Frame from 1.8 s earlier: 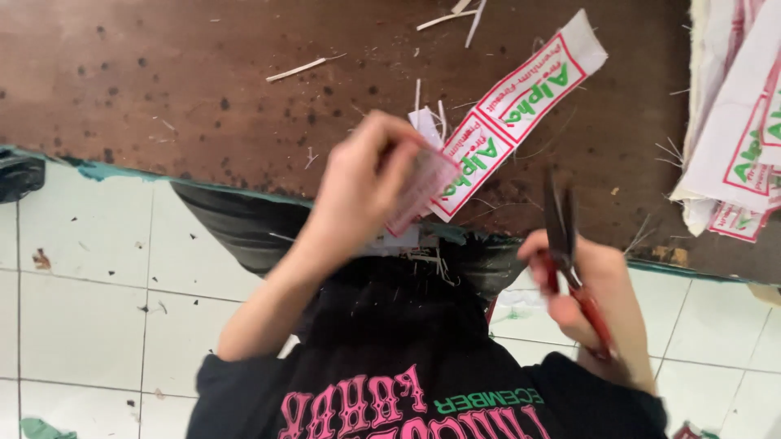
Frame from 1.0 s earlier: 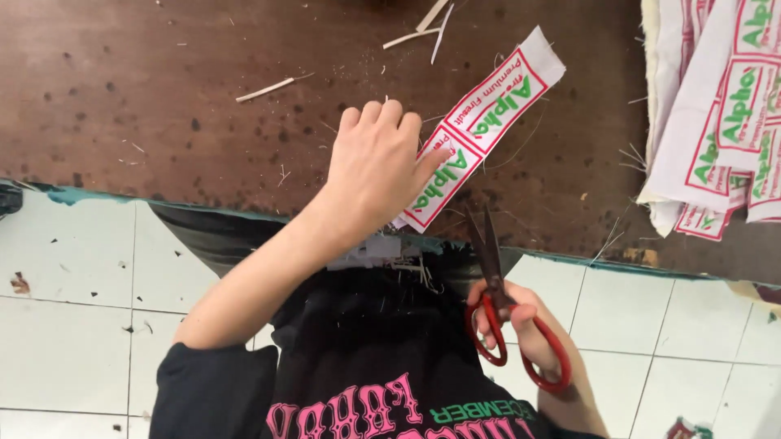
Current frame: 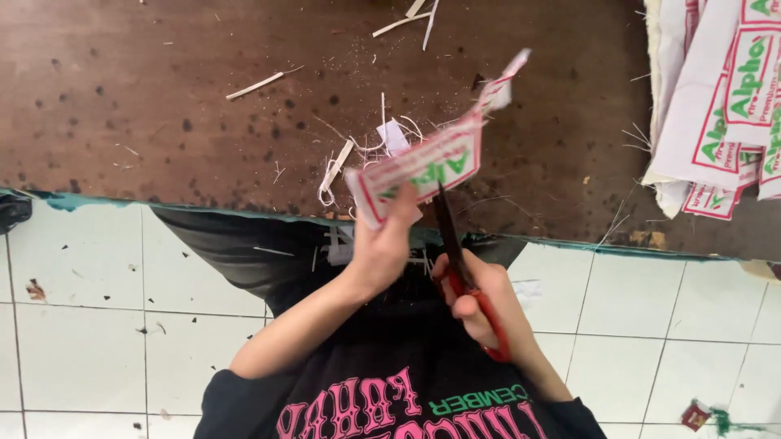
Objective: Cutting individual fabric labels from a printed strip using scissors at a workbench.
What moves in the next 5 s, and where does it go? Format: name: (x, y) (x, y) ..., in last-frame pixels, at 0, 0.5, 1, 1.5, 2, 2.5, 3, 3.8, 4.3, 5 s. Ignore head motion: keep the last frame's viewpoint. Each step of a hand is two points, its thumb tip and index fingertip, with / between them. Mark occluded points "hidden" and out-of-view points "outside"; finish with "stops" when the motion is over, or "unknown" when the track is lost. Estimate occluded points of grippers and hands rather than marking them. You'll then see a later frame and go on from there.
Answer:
red-handled scissors: (460, 276) (468, 264) (469, 262) (465, 258) (465, 256) (464, 255) (460, 247) (457, 241) (456, 239) (448, 253)
Alpha printed fabric label strip: (433, 165) (406, 175) (404, 195) (401, 203) (399, 208) (400, 209) (393, 206) stops
left hand: (420, 190)/(429, 162) (430, 210)/(429, 189) (455, 204)/(451, 208) (458, 206)/(454, 208) (457, 205)/(453, 206) (459, 203)/(457, 203) (454, 200)/(452, 198) (457, 205)/(455, 200) (456, 204)/(454, 199) (444, 220)/(444, 212)
right hand: (470, 309)/(436, 277) (463, 295)/(438, 269) (481, 315)/(429, 252) (478, 308)/(425, 259) (488, 303)/(436, 283) (490, 314)/(439, 284) (473, 299)/(443, 285) (478, 302)/(431, 275) (469, 299)/(425, 265) (404, 288)/(418, 262)

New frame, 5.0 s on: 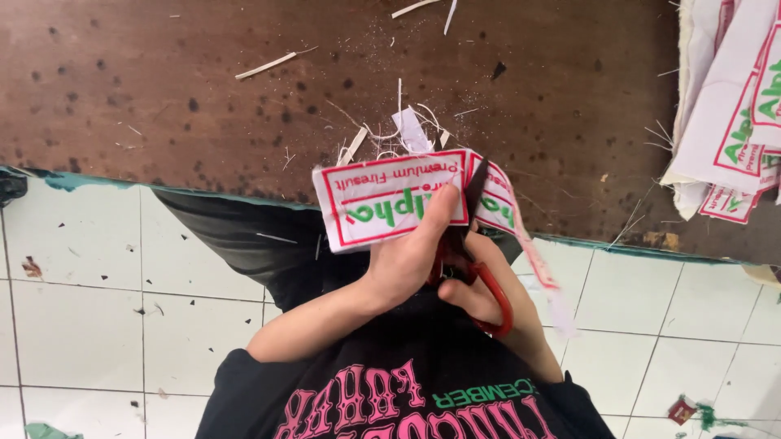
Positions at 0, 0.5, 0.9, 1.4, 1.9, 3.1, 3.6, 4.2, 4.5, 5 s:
red-handled scissors: (461, 250) (468, 247) (474, 237) (469, 229) (467, 227) (514, 267) (511, 235) (502, 240) (501, 241) (513, 232)
Alpha printed fabric label strip: (400, 199) (398, 193) (402, 189) (400, 188) (401, 194) (354, 186) (363, 196) (367, 201) (368, 204) (384, 146)
left hand: (455, 214)/(454, 205) (455, 198)/(455, 193) (457, 197)/(457, 193) (457, 192)/(455, 180) (459, 189)/(462, 176) (414, 179)/(425, 211) (431, 200)/(438, 204) (438, 205)/(442, 211) (438, 208)/(442, 208) (419, 195)/(431, 219)
right hand: (415, 284)/(429, 258) (510, 311)/(420, 255) (511, 309)/(436, 269) (503, 301)/(444, 270) (484, 291)/(441, 266) (482, 337)/(502, 238) (467, 299)/(516, 208) (461, 302)/(501, 221) (462, 302)/(502, 224) (476, 288)/(501, 221)

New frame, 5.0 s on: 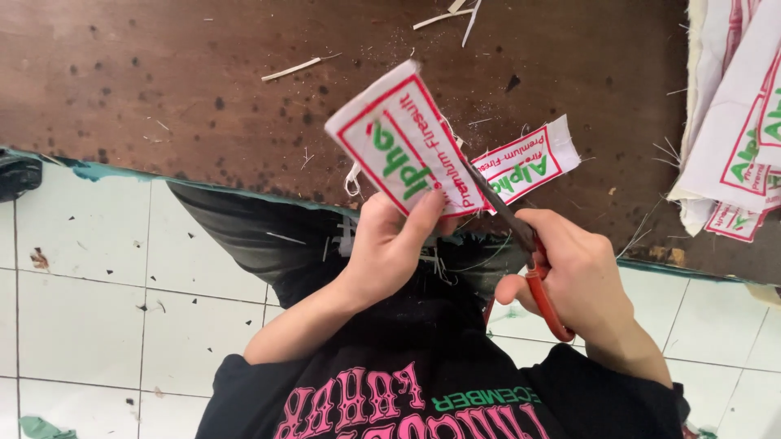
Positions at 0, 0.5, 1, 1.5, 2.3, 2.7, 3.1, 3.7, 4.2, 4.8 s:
red-handled scissors: (525, 237) (513, 245) (508, 242) (514, 232) (502, 232) (511, 239) (509, 239) (512, 250) stops
Alpha printed fabric label strip: (406, 146) (381, 171) (391, 187) (396, 185) (400, 184) (405, 207) (423, 218) (426, 229) (424, 232) (422, 235)
left hand: (438, 195)/(448, 219) (438, 202)/(434, 182) (451, 211)/(452, 199) (449, 218)/(450, 192) (419, 194)/(437, 166) (408, 198)/(442, 173) (430, 208)/(465, 194) (422, 231)/(460, 229) (417, 233)/(455, 235) (416, 235)/(453, 237)
right hand: (487, 290)/(513, 226) (472, 301)/(512, 233) (466, 305)/(502, 222) (479, 305)/(501, 219) (466, 283)/(494, 221) (472, 304)/(503, 212) (470, 296)/(500, 215) (488, 317)/(505, 238) (484, 317)/(513, 236) (483, 330)/(507, 243)

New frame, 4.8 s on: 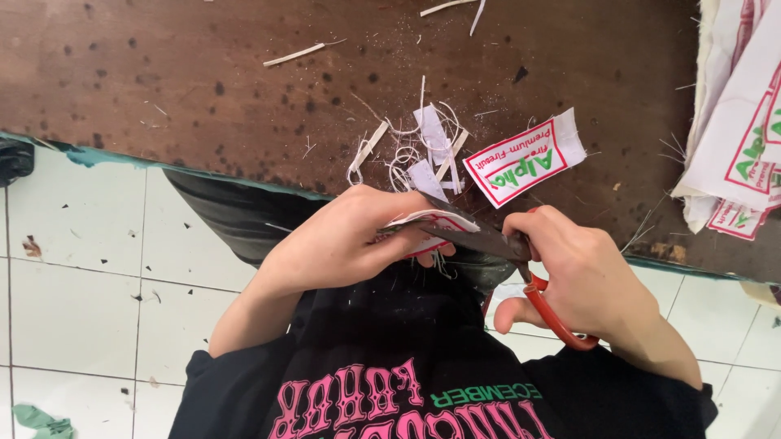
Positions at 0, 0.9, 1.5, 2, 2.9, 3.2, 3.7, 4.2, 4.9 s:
red-handled scissors: (514, 249) (514, 250) (505, 249) (505, 249) (495, 250) (496, 249) (497, 249) (503, 255) (500, 257)
Alpha printed fabric label strip: (428, 228) (427, 230) (424, 239) (424, 242) (426, 252) (425, 252) stops
left hand: (422, 227)/(460, 231) (434, 226)/(458, 227) (426, 226)/(444, 230) (428, 226)/(448, 226) (425, 238)/(447, 240) (424, 237)/(447, 239) (432, 234)/(454, 235) (446, 236)/(462, 230) (441, 239)/(448, 245)
right hand: (486, 325)/(511, 238) (489, 318)/(512, 237) (477, 314)/(503, 235) (475, 314)/(500, 235) (464, 319)/(489, 228) (470, 313)/(487, 228) (470, 307)/(489, 231) (468, 330)/(489, 224) (469, 317)/(493, 235)

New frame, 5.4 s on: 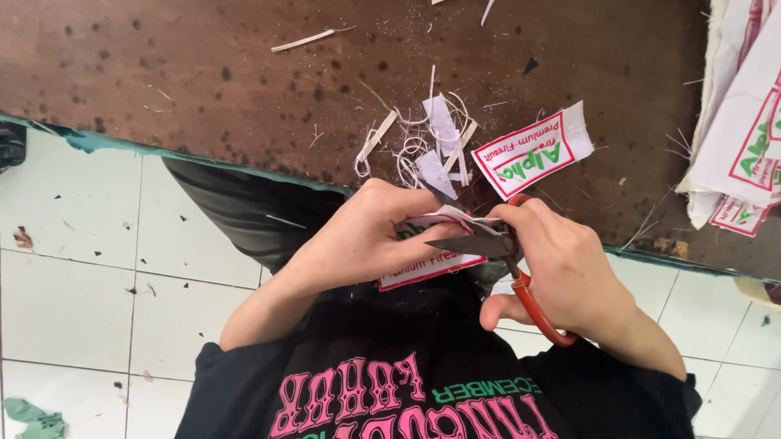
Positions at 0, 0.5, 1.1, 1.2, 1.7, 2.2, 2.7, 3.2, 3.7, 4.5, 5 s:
red-handled scissors: (505, 248) (505, 244) (502, 247) (502, 249) (498, 244) (536, 245) (534, 251) (534, 253) (536, 250) (522, 246) (520, 231)
Alpha printed fabric label strip: (436, 248) (433, 249) (431, 253) (431, 254) (430, 257) (446, 236) (465, 245) (459, 243) (464, 245) (451, 261) (455, 239)
left hand: (458, 230)/(424, 240) (451, 232)/(436, 242) (436, 227)/(439, 238) (440, 228)/(446, 235) (447, 231)/(456, 236) (455, 219)/(468, 213) (480, 244)/(491, 239) (471, 236)/(475, 240) (466, 235)/(470, 230) (447, 195)/(441, 221) (454, 220)/(467, 220)
right hand: (469, 321)/(492, 218) (467, 309)/(501, 221) (469, 319)/(494, 224) (467, 317)/(494, 225) (465, 313)/(484, 222) (490, 270)/(489, 239) (481, 244)/(489, 239) (483, 248)/(487, 244) (491, 245)/(492, 242) (482, 245)/(475, 243) (480, 231)/(471, 223)

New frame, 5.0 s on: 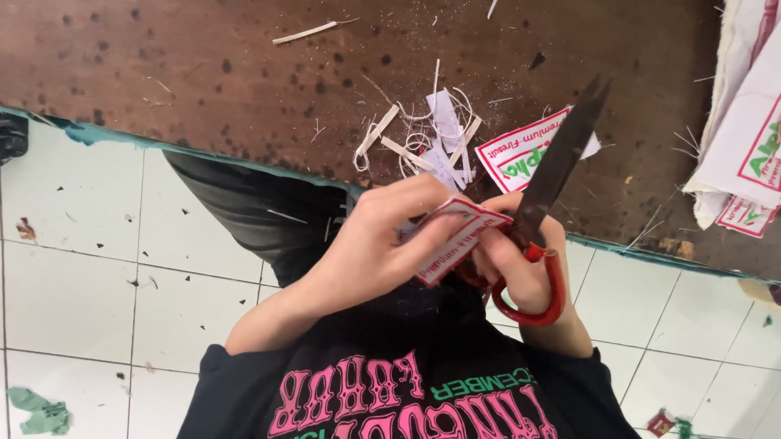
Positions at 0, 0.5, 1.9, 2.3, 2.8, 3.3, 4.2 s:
red-handled scissors: (525, 229) (542, 246) (525, 239) (514, 240) (538, 243) (515, 240) (533, 239)
Alpha printed fabric label strip: (458, 237) (451, 239) (448, 242) (443, 244) (435, 242) stops
left hand: (457, 217)/(470, 218) (453, 221)/(480, 219) (462, 219)/(468, 218) (441, 227)/(469, 214) (457, 216)/(459, 218) (455, 221)/(462, 220) (454, 211)/(465, 216)
right hand: (483, 229)/(475, 221) (488, 293)/(543, 222) (476, 292)/(524, 228) (466, 304)/(518, 220) (496, 299)/(532, 227) (469, 302)/(512, 212) (510, 284)/(499, 230)

